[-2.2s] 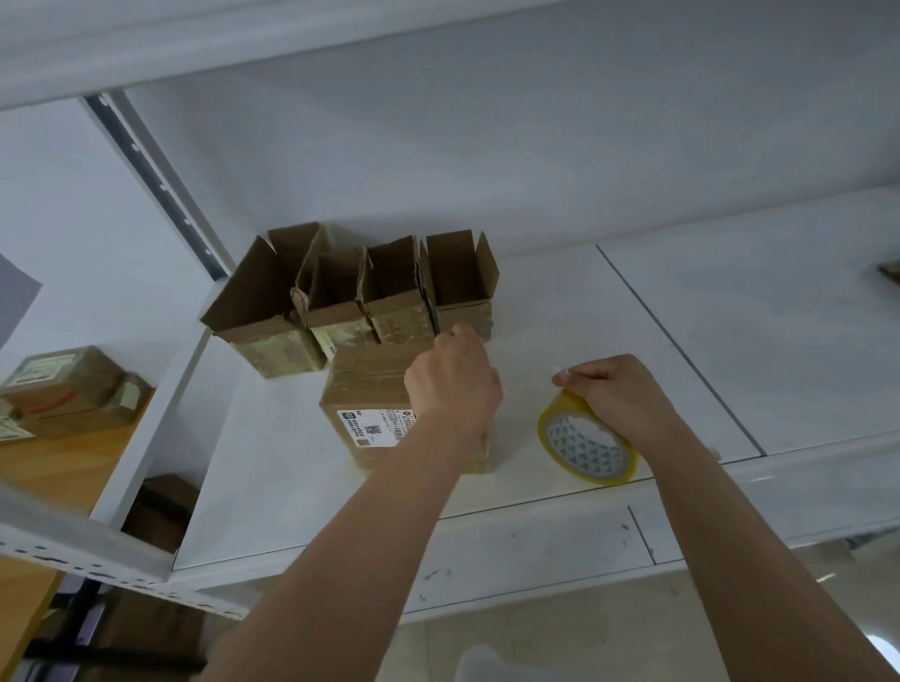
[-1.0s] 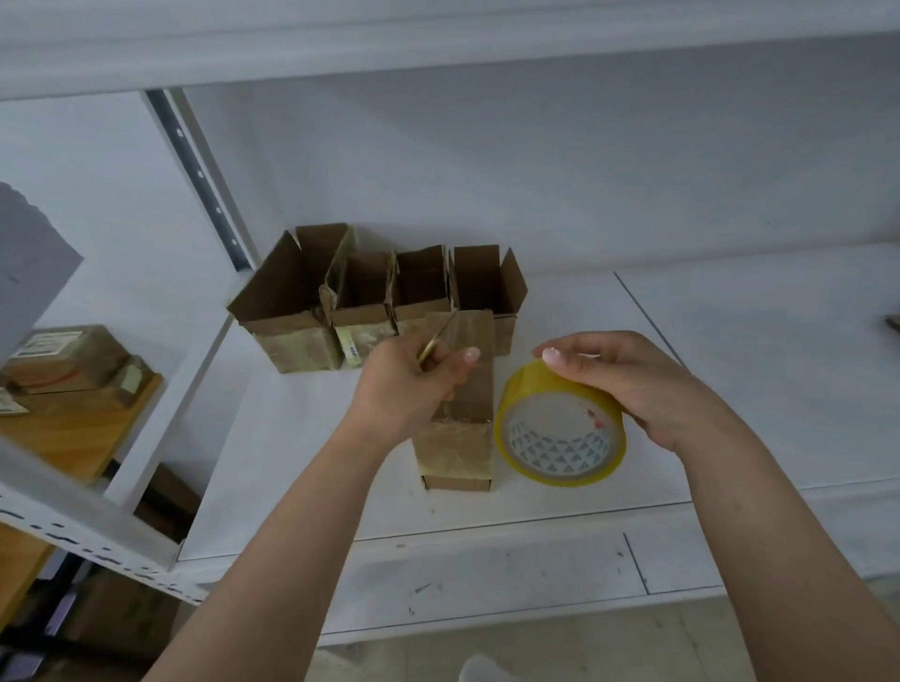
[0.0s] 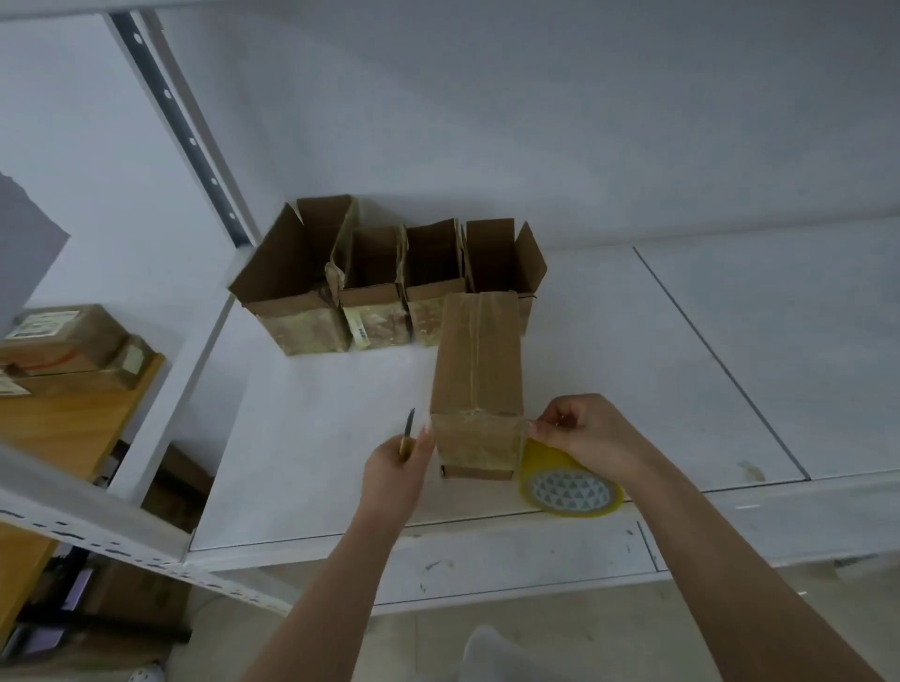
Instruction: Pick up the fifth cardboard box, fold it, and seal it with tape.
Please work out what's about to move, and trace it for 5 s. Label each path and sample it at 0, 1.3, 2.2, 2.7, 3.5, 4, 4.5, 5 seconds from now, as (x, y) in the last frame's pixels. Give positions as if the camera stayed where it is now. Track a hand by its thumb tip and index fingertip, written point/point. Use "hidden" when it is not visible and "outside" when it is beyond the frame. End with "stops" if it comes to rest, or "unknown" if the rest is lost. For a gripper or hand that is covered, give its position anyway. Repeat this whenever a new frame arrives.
yellow tape roll: (571, 481) (619, 495) (605, 499) (611, 503) (618, 513) (635, 476) (651, 461) (621, 440)
yellow utility knife: (406, 440) (552, 415) (566, 389) (549, 416) (543, 355) (486, 350) (528, 396) (502, 349)
left hand: (427, 420)/(410, 464) (539, 400)/(517, 410) (571, 378)/(538, 416) (542, 405)/(525, 411) (525, 403)/(511, 340) (480, 384)/(500, 330) (525, 411)/(551, 350) (576, 321)/(542, 359)
right hand: (518, 421)/(531, 436) (572, 420)/(574, 449) (571, 421)/(563, 436) (581, 419)/(572, 440) (591, 434)/(581, 447) (618, 398)/(606, 412) (631, 379)/(616, 391) (581, 348)/(563, 359)

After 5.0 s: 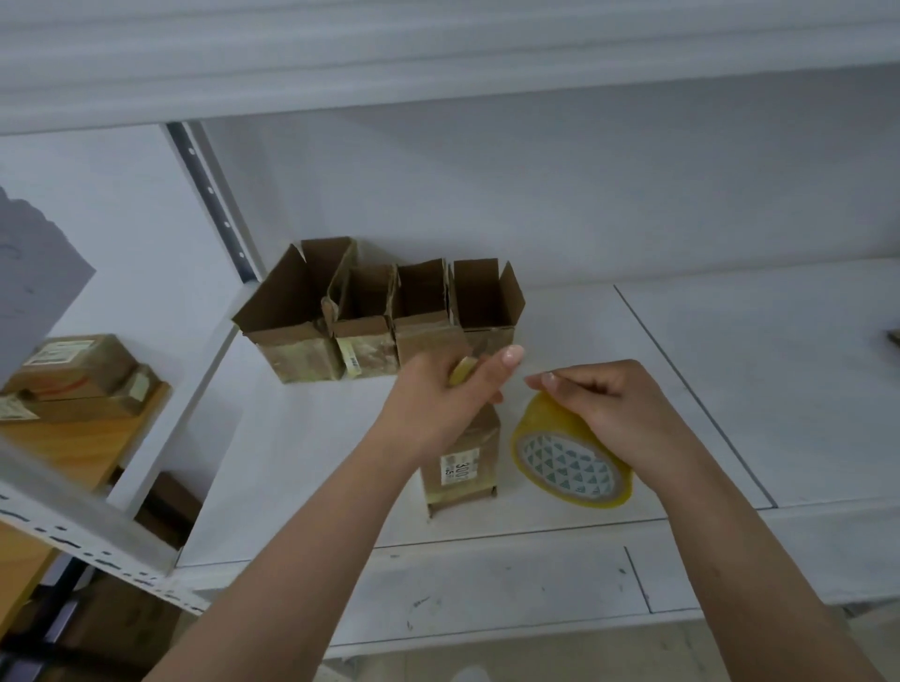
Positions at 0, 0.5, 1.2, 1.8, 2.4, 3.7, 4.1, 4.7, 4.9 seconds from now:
small brown cardboard box: (453, 429) (453, 429) (453, 429) (453, 429) (453, 429) (453, 429) (449, 412) (435, 409) (435, 409)
yellow tape roll: (571, 454) (541, 448) (582, 441) (547, 479) (534, 499) (599, 521) (614, 513) (590, 443) (565, 409)
yellow utility knife: (463, 370) (427, 381) (352, 440) (407, 467) (489, 375) (509, 403) (495, 401) (488, 367) (495, 386)
left hand: (522, 344)/(503, 381) (466, 369)/(450, 405) (372, 420)/(378, 457) (418, 451)/(428, 503) (494, 355)/(491, 414) (520, 402)/(486, 429) (484, 416)/(477, 415) (538, 381)/(522, 405) (538, 393)/(541, 416)
right hand: (536, 370)/(519, 380) (539, 382)/(514, 377) (518, 403)/(541, 408) (501, 425)/(518, 438) (488, 439)/(504, 453) (541, 454)/(536, 466) (561, 446)/(553, 456) (573, 365)/(544, 384) (562, 356)/(554, 350)

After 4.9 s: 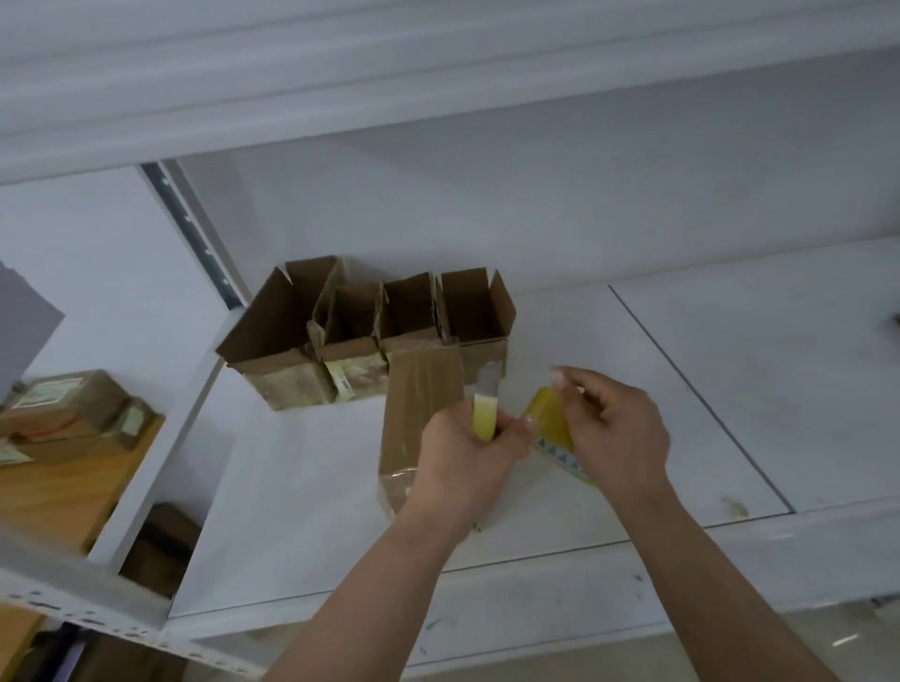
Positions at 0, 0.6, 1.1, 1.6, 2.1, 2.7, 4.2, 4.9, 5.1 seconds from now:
small brown cardboard box: (422, 429) (422, 429) (422, 429) (418, 441) (422, 438) (414, 446) (424, 453) (427, 456) (434, 462)
yellow tape roll: (560, 433) (592, 437) (609, 457) (596, 479) stops
yellow utility knife: (485, 411) (305, 447) hidden hidden hidden hidden (298, 535) stops
left hand: (532, 415)/(535, 441) (316, 433)/(328, 454) (328, 468)/(317, 450) (411, 466)/(412, 416) (413, 489)/(410, 420) (379, 400)/(408, 370) (390, 403)/(396, 379) (422, 494)/(428, 456) (440, 448)/(427, 410)
right hand: (555, 372)/(546, 365) (579, 430)/(580, 418) (559, 442)/(574, 418) (423, 460)/(426, 423) (432, 487)/(428, 430) (442, 424)/(437, 383) (458, 396)/(451, 363) (458, 475)/(454, 436) (498, 442)/(499, 406)

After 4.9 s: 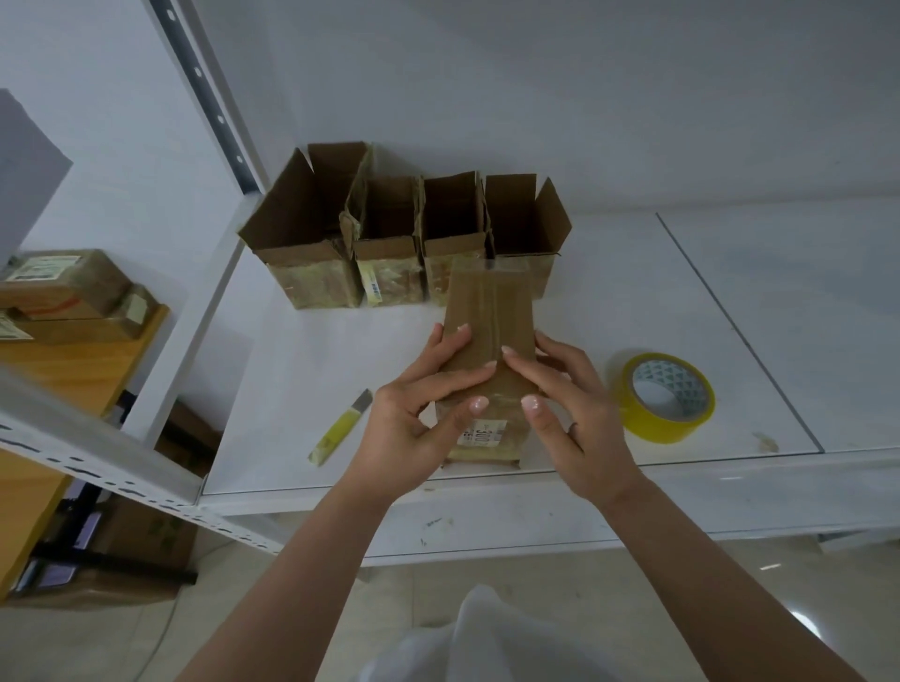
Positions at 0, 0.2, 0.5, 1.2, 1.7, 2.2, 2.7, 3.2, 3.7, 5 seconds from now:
small brown cardboard box: (487, 363) (494, 369) (497, 365) (520, 368) (503, 361) (514, 359) (513, 360) (511, 373) (510, 373) (505, 351)
left hand: (481, 399)/(487, 363) (510, 354)/(487, 315) (565, 343)/(459, 276) (503, 401)/(576, 313) (451, 352)/(488, 291) (512, 399)/(512, 335) (508, 397)/(513, 333) (479, 330)/(497, 291) (491, 323)/(513, 310) (486, 295)/(489, 275)
right hand: (526, 382)/(514, 345) (574, 353)/(563, 319) (609, 338)/(583, 312) (569, 322)/(548, 323) (526, 353)/(551, 302) (528, 385)/(526, 324) (531, 398)/(528, 323) (554, 348)/(549, 303) (542, 345)/(544, 301) (562, 302)/(533, 261)

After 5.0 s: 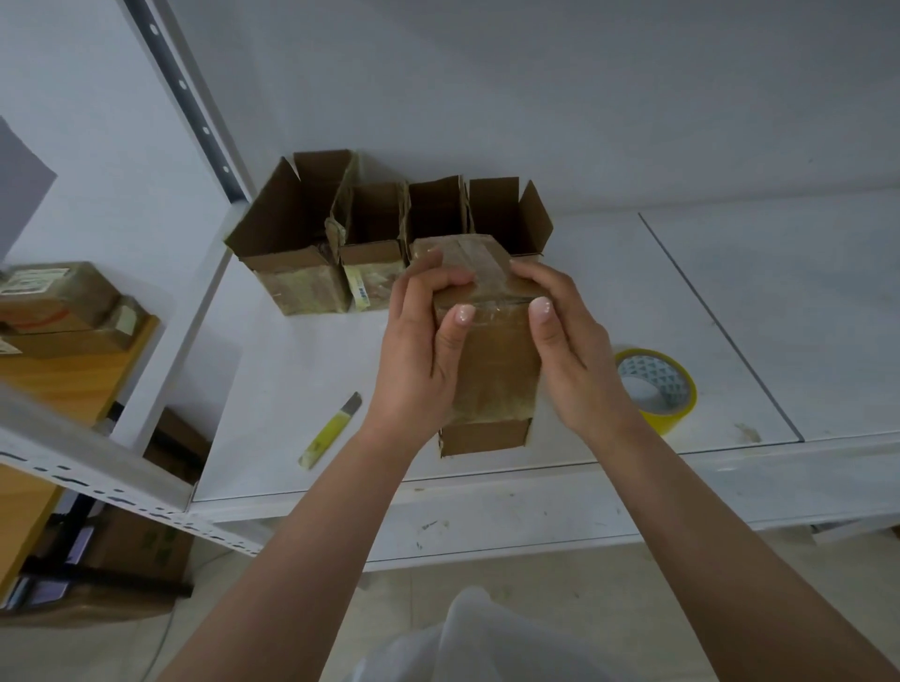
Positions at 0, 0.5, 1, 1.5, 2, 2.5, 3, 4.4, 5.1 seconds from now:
small brown cardboard box: (485, 349) (474, 366) (481, 365) (458, 364) (496, 330) (492, 357) (483, 360) (609, 237) (567, 225)
left hand: (463, 294)/(468, 276) (490, 375)/(490, 341) (498, 359)/(488, 329) (509, 362)/(462, 296) (405, 336)/(407, 285) (461, 326)/(455, 353) (406, 346)/(404, 389) (509, 263)/(509, 251) (508, 259)/(512, 241)
right hand: (536, 299)/(510, 261) (504, 368)/(493, 330) (553, 356)/(545, 327) (540, 390)/(533, 371) (544, 397)/(526, 375) (534, 344)/(541, 301) (551, 354)/(548, 341) (651, 227)/(642, 239) (652, 181)/(616, 221)

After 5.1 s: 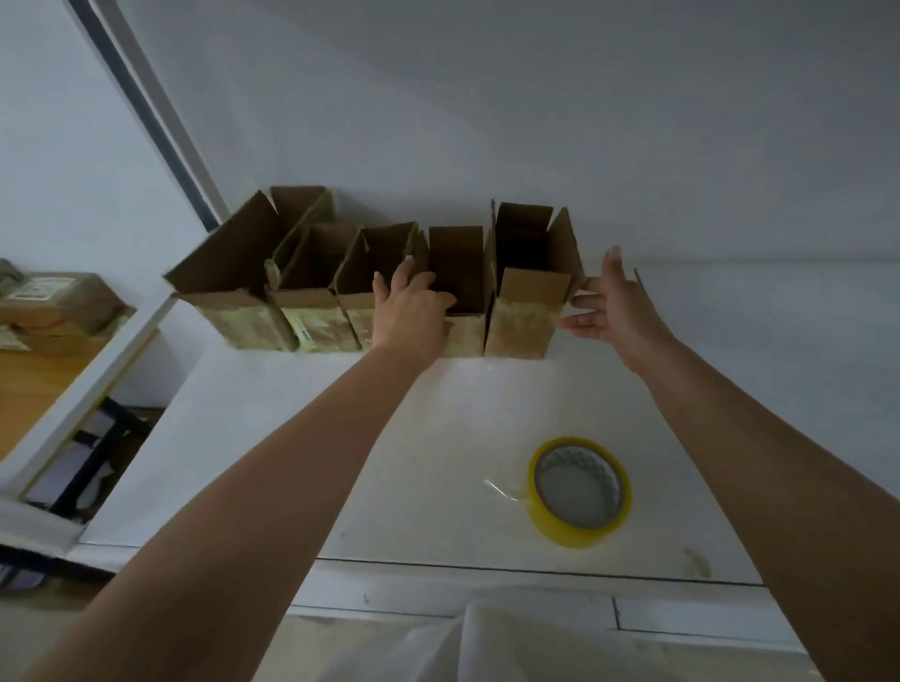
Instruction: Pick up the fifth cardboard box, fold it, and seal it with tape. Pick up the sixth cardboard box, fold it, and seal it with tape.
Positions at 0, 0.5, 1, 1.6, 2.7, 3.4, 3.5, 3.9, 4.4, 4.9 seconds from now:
flattened cardboard box with snail print: hidden hidden outside outside outside outside outside outside (536, 462) (348, 360)
left hand: (446, 318)/(457, 297) (533, 381)/(547, 353) (878, 576)/(897, 543) outside outside outside outside outside/(890, 436) (373, 468)/(363, 452) (215, 379)/(213, 346)
right hand: (608, 247)/(579, 284) (622, 393)/(635, 380) outside outside outside outside outside outside (705, 472)/(734, 448) (464, 340)/(474, 335)

